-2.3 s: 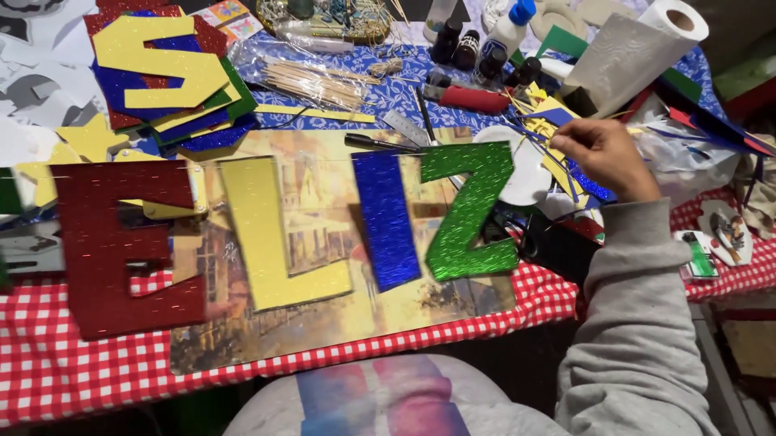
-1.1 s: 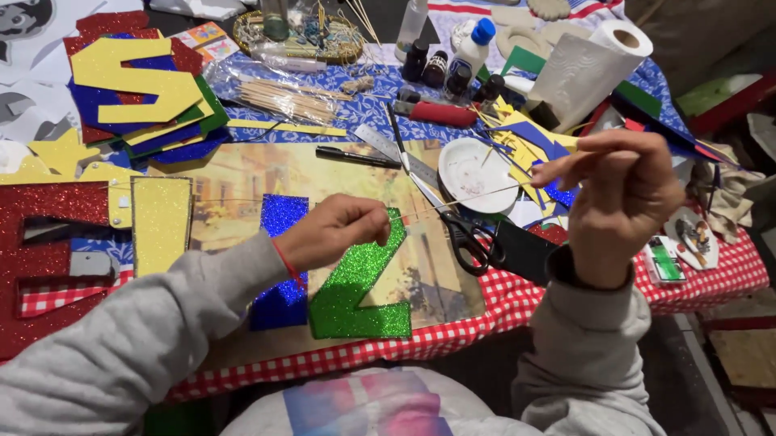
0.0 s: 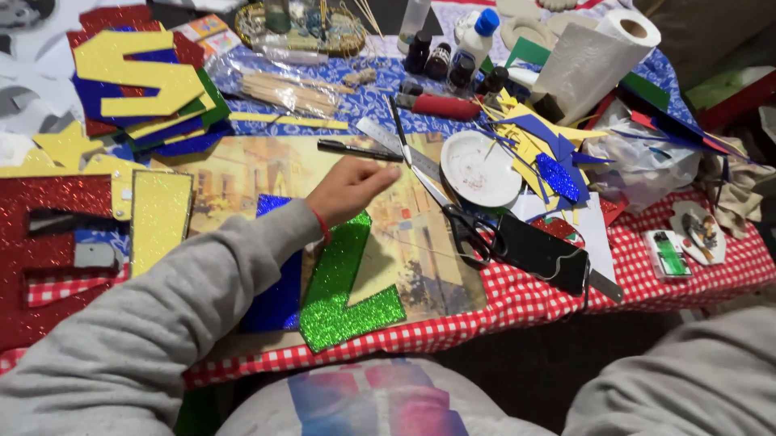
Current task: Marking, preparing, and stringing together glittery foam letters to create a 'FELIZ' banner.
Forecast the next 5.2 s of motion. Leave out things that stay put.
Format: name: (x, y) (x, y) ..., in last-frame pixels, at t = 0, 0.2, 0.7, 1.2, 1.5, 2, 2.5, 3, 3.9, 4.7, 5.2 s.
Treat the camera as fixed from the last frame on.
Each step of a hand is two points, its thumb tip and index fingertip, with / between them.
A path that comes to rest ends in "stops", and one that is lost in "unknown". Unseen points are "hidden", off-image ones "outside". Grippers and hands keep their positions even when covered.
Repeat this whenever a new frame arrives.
glitter foam FELIZ letter banner: (160, 224) (151, 218) (151, 218) (142, 223) (147, 223) (147, 230) (133, 226) (138, 235) (133, 237) (144, 234) (144, 234)
thin white string: (467, 248) (409, 185) (395, 163) (527, 224) (507, 246) (328, 191) (329, 211) (328, 220) (344, 207) (324, 214) (326, 218)
left hand: (394, 172)/(373, 195) (404, 172)/(388, 183) (385, 159)/(377, 167) (373, 173)/(367, 178) (384, 197)/(375, 193) (317, 205)/(318, 177) (323, 226)/(324, 206) (337, 238)/(333, 191) (332, 218)/(339, 220) (315, 209)/(331, 213) (319, 224)/(301, 225)
right hand: (742, 169)/(718, 150) (483, 182)/(462, 168) (397, 117)/(383, 151) (749, 251)/(725, 245) (529, 243)/(516, 206) (336, 212)/(323, 184) (337, 209)/(331, 163) (334, 228)/(328, 210) (354, 196)/(354, 192) (321, 236)/(317, 223) (335, 221)/(336, 222)

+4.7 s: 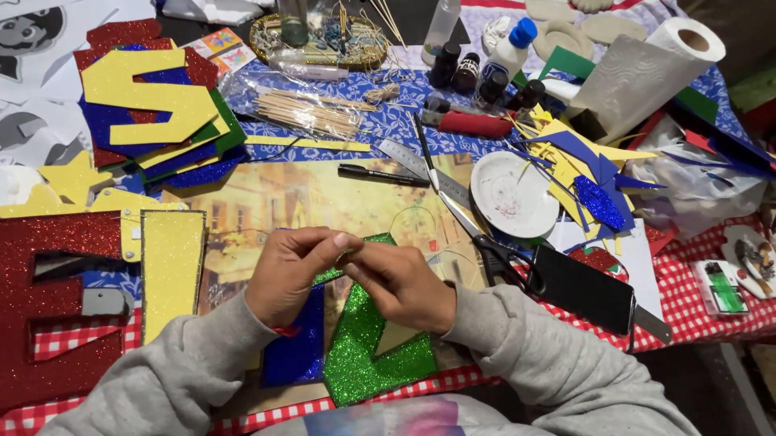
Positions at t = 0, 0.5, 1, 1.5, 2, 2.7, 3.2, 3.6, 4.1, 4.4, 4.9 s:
thin white string: (352, 248) (354, 253) (358, 256) (356, 261) (354, 268) (354, 268) (354, 272) (352, 273) (352, 275) (351, 272) (358, 269)
left hand: (342, 241)/(357, 244) (346, 259)/(328, 260) (348, 268)/(327, 264) (343, 264)/(335, 257) (345, 275)/(324, 266) (346, 275)/(321, 273) (346, 284)/(311, 271) (345, 287)/(314, 275) (339, 285)/(316, 276) (328, 286)/(318, 268) (324, 287)/(313, 269)
right hand: (349, 273)/(344, 259) (363, 258)/(364, 259) (368, 251)/(368, 252) (368, 259)/(367, 266) (364, 262)/(362, 266) (363, 263)/(362, 267) (361, 267)/(360, 270) (359, 266)/(359, 271) (361, 273)/(357, 280) (374, 269)/(371, 276) (392, 263)/(388, 268)

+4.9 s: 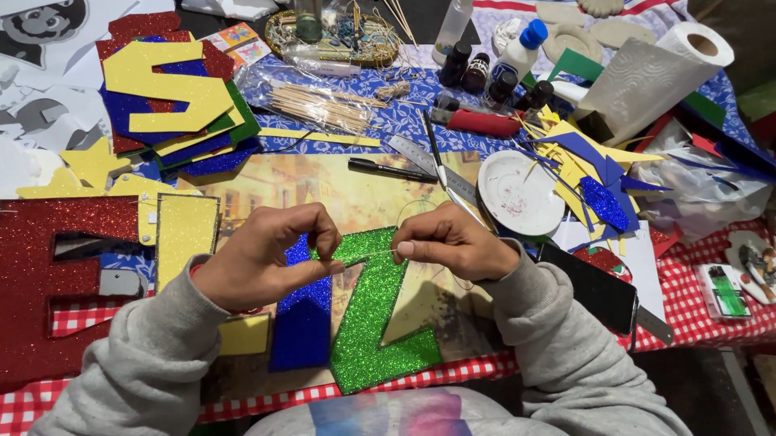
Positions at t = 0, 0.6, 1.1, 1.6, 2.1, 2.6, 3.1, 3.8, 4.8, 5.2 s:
thin white string: (369, 257) (354, 254) (368, 242) (375, 241) (362, 235) (363, 243) (355, 221) (360, 237) (362, 252) (374, 249)
left hand: (335, 273)/(325, 254) (350, 258)/(339, 242) (350, 248)/(363, 255) (361, 264)/(378, 256) (349, 243)/(366, 231) (348, 252)/(364, 253) (348, 225)/(362, 214) (349, 236)/(358, 232) (355, 256)/(362, 260) (360, 249)/(360, 232)
right hand: (402, 252)/(398, 257) (353, 265)/(347, 234) (378, 237)/(378, 239) (386, 229)/(383, 223) (383, 255)/(374, 250) (383, 229)/(380, 228) (364, 267)/(362, 257) (366, 239)/(361, 220) (371, 253)/(363, 242) (373, 241)/(372, 238)

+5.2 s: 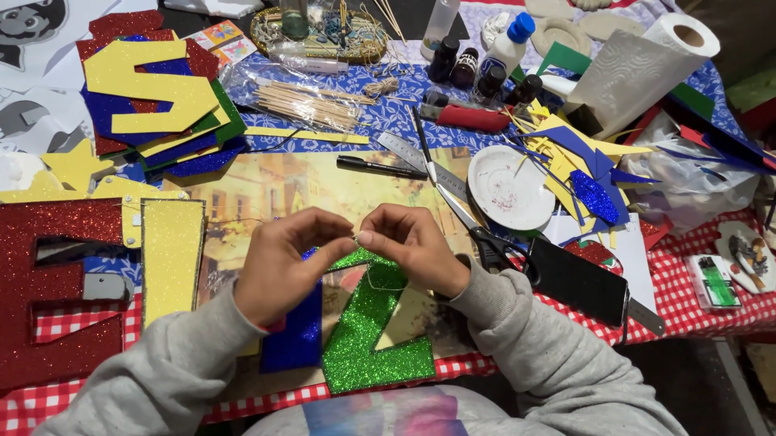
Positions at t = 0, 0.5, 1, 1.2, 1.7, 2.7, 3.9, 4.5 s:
thin white string: (364, 248) (374, 246) (362, 251) (360, 249) (359, 249) (359, 228) (355, 236) (354, 249)
left hand: (350, 248)/(350, 232) (353, 259)/(355, 209) (355, 258)/(360, 234) (351, 258)/(357, 239) (346, 255)/(349, 241) (339, 243)/(337, 243) (340, 241)/(343, 246) (347, 269)/(365, 262)
right hand: (363, 240)/(362, 238) (376, 225)/(371, 230) (365, 246)/(361, 249) (366, 243)/(364, 245) (364, 243)/(363, 246) (380, 220)/(383, 218) (368, 213)/(377, 177) (363, 238)/(363, 241)

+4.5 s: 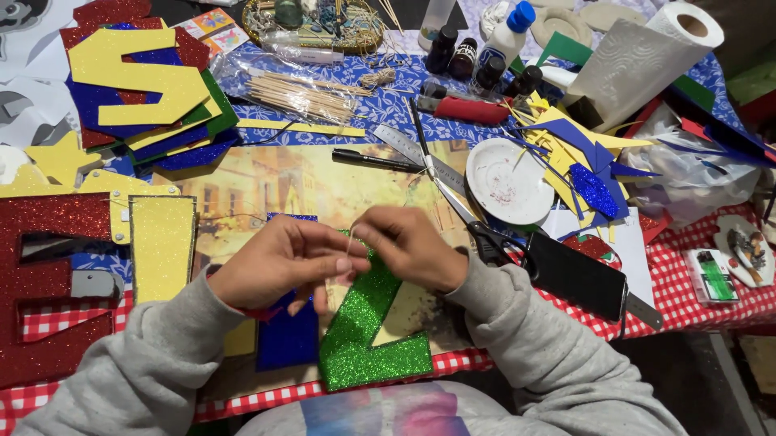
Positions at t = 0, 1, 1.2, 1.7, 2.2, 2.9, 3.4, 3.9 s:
thin white string: (350, 243) (362, 249) (357, 244) (365, 258) (350, 236) (355, 232) (364, 273) (352, 238)
left hand: (343, 263)/(362, 256) (348, 266)/(371, 245) (342, 258)/(367, 232) (346, 281)/(373, 263) (336, 252)/(358, 227) (342, 243)/(355, 238) (348, 281)/(352, 281) (333, 230)/(340, 228)
right hand: (360, 232)/(359, 235) (375, 270)/(369, 271) (366, 267)/(358, 263) (376, 222)/(374, 228) (357, 282)/(352, 275) (360, 236)/(346, 202) (365, 278)/(351, 264) (374, 241)/(365, 233)

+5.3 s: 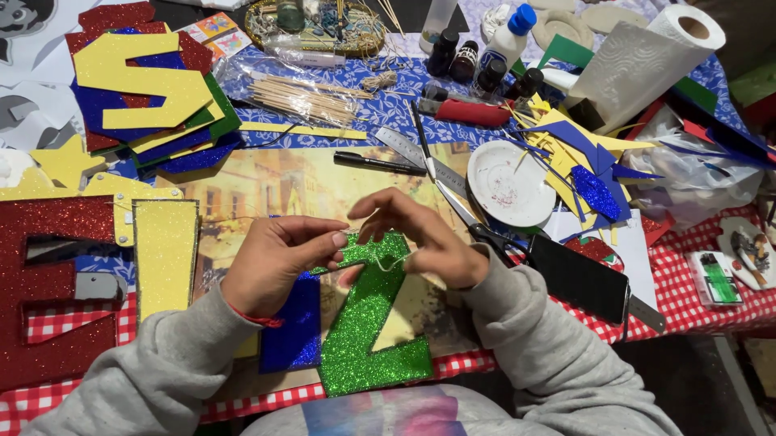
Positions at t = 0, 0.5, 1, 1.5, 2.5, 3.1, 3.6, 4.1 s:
thin white string: (370, 252) (352, 236) (349, 250) (351, 249) (357, 257) (359, 239) (348, 256) (362, 246)
left hand: (335, 239)/(345, 231) (332, 240)/(340, 228) (342, 259)/(352, 256) (345, 259)/(353, 253) (353, 271)/(347, 265) (346, 252)/(344, 244) (344, 249)/(337, 244) (356, 271)/(356, 262)
right hand: (399, 266)/(361, 212) (365, 255)/(362, 251) (378, 258)/(348, 250) (365, 258)/(354, 244) (368, 258)/(367, 250) (361, 257)/(363, 248) (368, 272)/(363, 264) (367, 247)/(366, 238)

